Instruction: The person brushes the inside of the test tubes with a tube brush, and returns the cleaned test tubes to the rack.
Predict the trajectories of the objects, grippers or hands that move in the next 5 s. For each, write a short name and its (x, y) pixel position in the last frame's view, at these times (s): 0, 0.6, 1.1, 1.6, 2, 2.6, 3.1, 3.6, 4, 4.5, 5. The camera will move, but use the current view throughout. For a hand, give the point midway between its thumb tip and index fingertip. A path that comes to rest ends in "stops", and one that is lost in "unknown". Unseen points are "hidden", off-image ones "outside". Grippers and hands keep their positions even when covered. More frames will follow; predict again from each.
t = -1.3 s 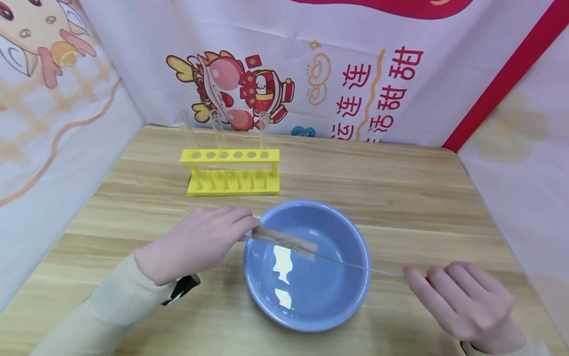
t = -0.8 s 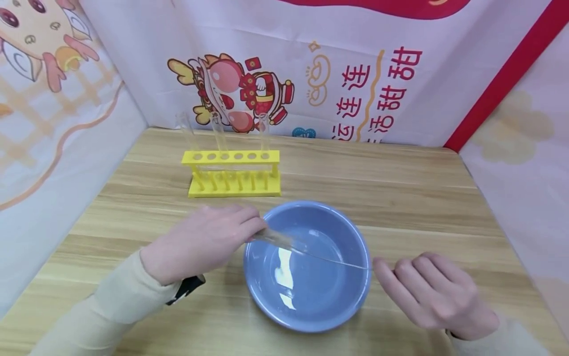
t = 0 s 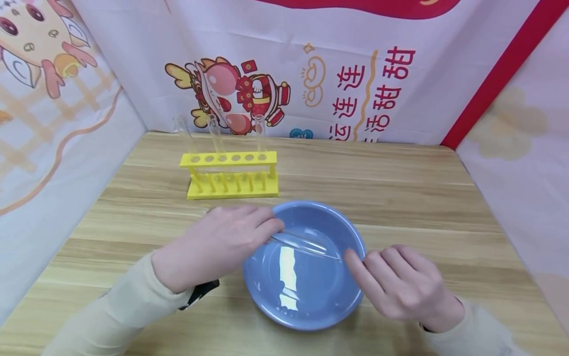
wide glass test tube: (269, 233) (273, 230) (272, 232) (271, 235) (272, 236) (269, 235) (266, 234) (262, 233) stops
wire-handled tube brush: (281, 241) (279, 235) (281, 238) (287, 242) (291, 245) (306, 245) (319, 245) (332, 245) (337, 247) (340, 248) (344, 253)
left hand: (272, 233) (273, 230) (268, 230) (266, 232) (266, 238) (264, 238) (263, 236) (257, 233) stops
right hand: (353, 252) (349, 241) (350, 248) (357, 253) (362, 257) (377, 262) (389, 263) (403, 265) (409, 267) (413, 267) (419, 270)

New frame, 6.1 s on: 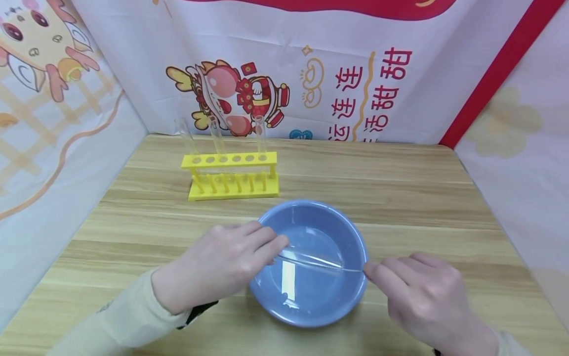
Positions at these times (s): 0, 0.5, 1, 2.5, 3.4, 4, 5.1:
wide glass test tube: (282, 252) (279, 249) (279, 243) (260, 234) (254, 233) stops
wire-handled tube brush: (298, 261) (289, 257) (285, 249) (323, 251) (331, 251) (335, 252) (339, 250)
left hand: (275, 247) (275, 246) (274, 242) (254, 232) (249, 233) (247, 235) (244, 233)
right hand: (373, 267) (366, 262) (361, 261) (389, 272) (398, 271) (403, 273) (411, 272)

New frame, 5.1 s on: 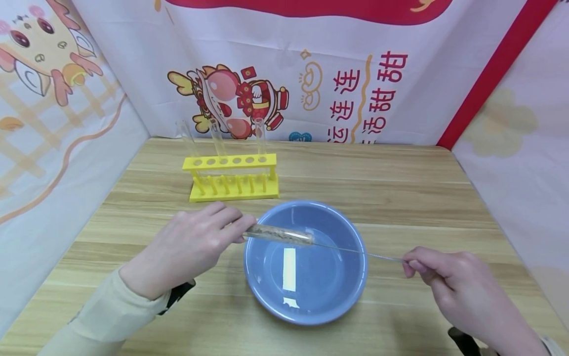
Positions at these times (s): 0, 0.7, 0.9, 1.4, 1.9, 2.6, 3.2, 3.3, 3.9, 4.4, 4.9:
wide glass test tube: (250, 230) (250, 232) (250, 233) (249, 234) (249, 236) (250, 235) (248, 235) (249, 235) (246, 232) (265, 241) (275, 247)
wire-handled tube brush: (337, 248) (339, 249) (340, 251) (342, 253) (342, 254) (339, 254) (337, 255) (337, 254) (335, 250) (314, 255) (294, 254)
left hand: (244, 232) (242, 230) (241, 232) (241, 234) (242, 236) (243, 235) (243, 235) (243, 235) (244, 232) (263, 241) (273, 249)
right hand: (407, 269) (409, 270) (409, 271) (411, 271) (411, 266) (424, 264) (424, 264) (424, 265) (423, 262) (392, 258) (364, 257)

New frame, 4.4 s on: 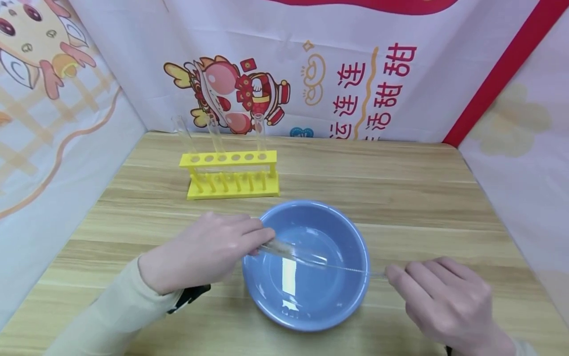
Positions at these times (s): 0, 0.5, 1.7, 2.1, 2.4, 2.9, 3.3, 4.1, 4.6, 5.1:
wide glass test tube: (263, 245) (274, 251) (261, 248) (257, 243) (255, 242) (254, 242) (252, 242) (245, 237) (241, 237) (239, 236)
wire-handled tube brush: (316, 263) (294, 262) (299, 260) (310, 258) (315, 258) (319, 259) (319, 259) (324, 256) (329, 256) (334, 257)
left hand: (262, 245) (272, 253) (258, 251) (255, 247) (254, 246) (251, 245) (248, 244) (243, 240) (240, 239) (237, 239)
right hand: (399, 269) (369, 267) (363, 281) (376, 281) (380, 280) (386, 281) (387, 281) (392, 278) (397, 279) (403, 280)

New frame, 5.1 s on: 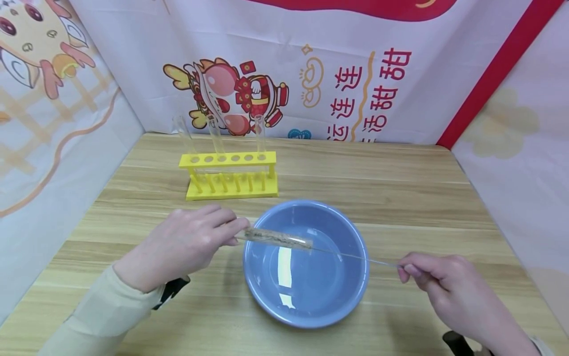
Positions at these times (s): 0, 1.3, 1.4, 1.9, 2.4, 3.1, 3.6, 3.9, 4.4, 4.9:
wide glass test tube: (242, 233) (241, 227) (241, 227) (238, 227) (215, 218) (213, 130) (237, 117) (244, 137) (247, 148) (249, 149)
wire-handled tube brush: (334, 253) (342, 250) (342, 250) (346, 248) (370, 249) (397, 251) (399, 256) stops
left hand: (239, 236) (233, 230) (233, 230) (231, 228) (217, 217) (221, 152) (241, 127) (247, 139) (249, 148) (258, 139)
right hand: (401, 274) (409, 271) (409, 271) (412, 269) (433, 267) (460, 281) (463, 287) stops

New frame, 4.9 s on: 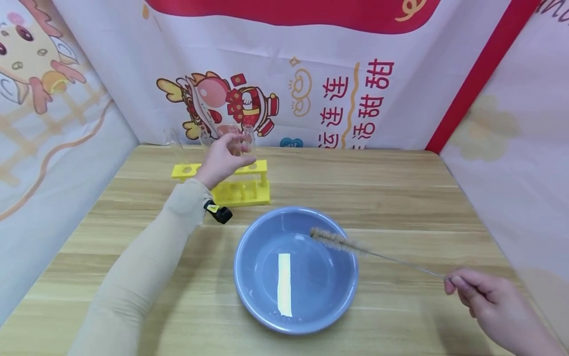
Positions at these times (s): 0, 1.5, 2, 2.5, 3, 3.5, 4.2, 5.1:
wire-handled tube brush: (386, 257) (333, 257) (368, 254) (348, 266) (318, 264) (293, 263) (287, 258) (286, 264)
narrow glass test tube: (251, 156) (235, 188) (216, 230) (235, 237) (245, 242) (258, 250) (273, 252) (273, 255)
left hand: (248, 147) (255, 197) (237, 231) (244, 238) (259, 247) (274, 251) (286, 253) (276, 254)
right hand: (447, 286) (387, 271) (426, 274) (410, 279) (389, 278) (367, 280) (352, 276) (351, 281)

